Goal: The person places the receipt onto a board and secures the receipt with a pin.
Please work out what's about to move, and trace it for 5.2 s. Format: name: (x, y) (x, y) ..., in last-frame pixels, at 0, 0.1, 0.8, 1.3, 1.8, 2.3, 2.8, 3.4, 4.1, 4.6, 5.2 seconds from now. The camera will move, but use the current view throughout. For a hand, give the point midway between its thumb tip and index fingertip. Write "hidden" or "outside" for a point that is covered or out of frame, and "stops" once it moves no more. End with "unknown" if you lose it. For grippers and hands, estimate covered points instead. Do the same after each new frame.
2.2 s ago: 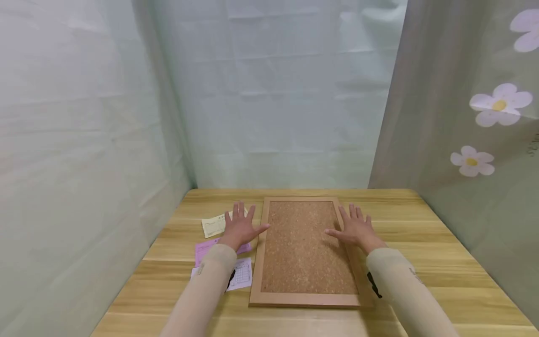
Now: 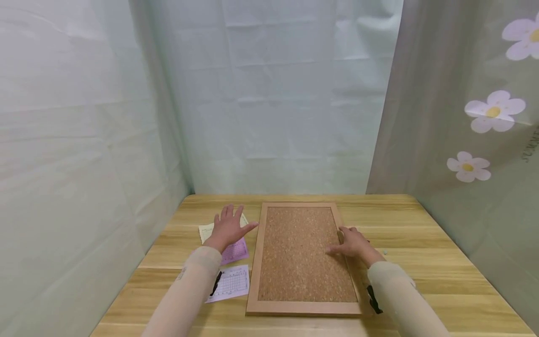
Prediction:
pale yellow paper receipt: (209, 231) (209, 231) (209, 231) (209, 231) (209, 231) (209, 231) (209, 231) (209, 231) (209, 231) (223, 228) (223, 227)

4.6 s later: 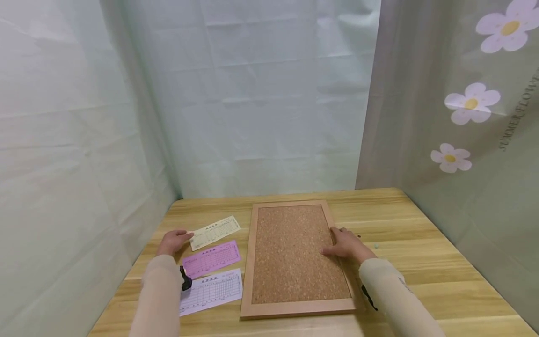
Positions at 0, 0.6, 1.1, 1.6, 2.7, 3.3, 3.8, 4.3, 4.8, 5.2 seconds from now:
pale yellow paper receipt: (214, 232) (214, 231) (215, 231) (216, 230) (212, 230) (212, 225) (213, 218) (222, 212) (233, 208) (245, 205)
left hand: (177, 234) (179, 236) (180, 238) (180, 238) (176, 229) (176, 222) (178, 215) (190, 208) (202, 204) (213, 202)

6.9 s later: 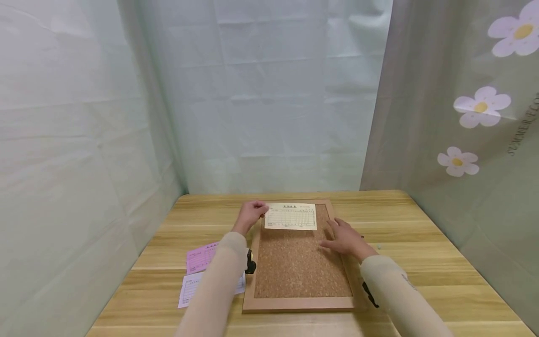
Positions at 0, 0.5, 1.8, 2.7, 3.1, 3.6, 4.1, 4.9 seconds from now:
pale yellow paper receipt: (291, 216) (293, 221) (295, 227) stops
left hand: (259, 208) (262, 212) (264, 215) (263, 219) (266, 224) (266, 226) stops
right hand: (315, 231) (305, 235) (298, 244) (299, 245) unknown

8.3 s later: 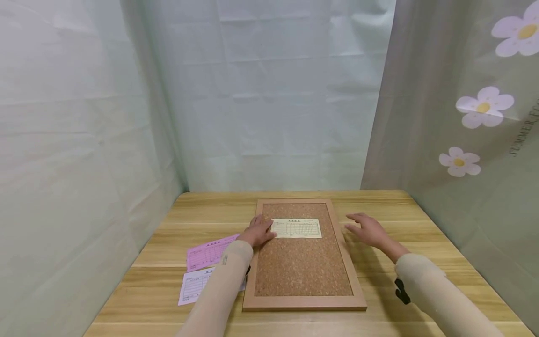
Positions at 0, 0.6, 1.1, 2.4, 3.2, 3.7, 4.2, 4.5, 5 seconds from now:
right hand: (337, 221) (346, 221) (351, 230) (353, 248) (352, 249) (351, 249) (351, 247) stops

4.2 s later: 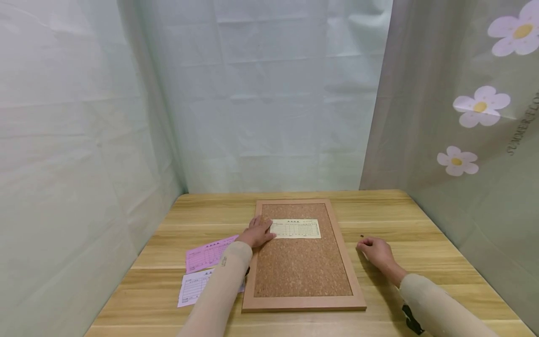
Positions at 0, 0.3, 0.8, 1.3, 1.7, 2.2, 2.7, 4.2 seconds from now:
small push pin: (359, 243) (358, 242) (358, 241) (355, 237) (356, 233) (353, 229) (352, 227) (352, 222)
right hand: (351, 247) (350, 247) (349, 244) (346, 240) (347, 237) (345, 233) (344, 229) (345, 223)

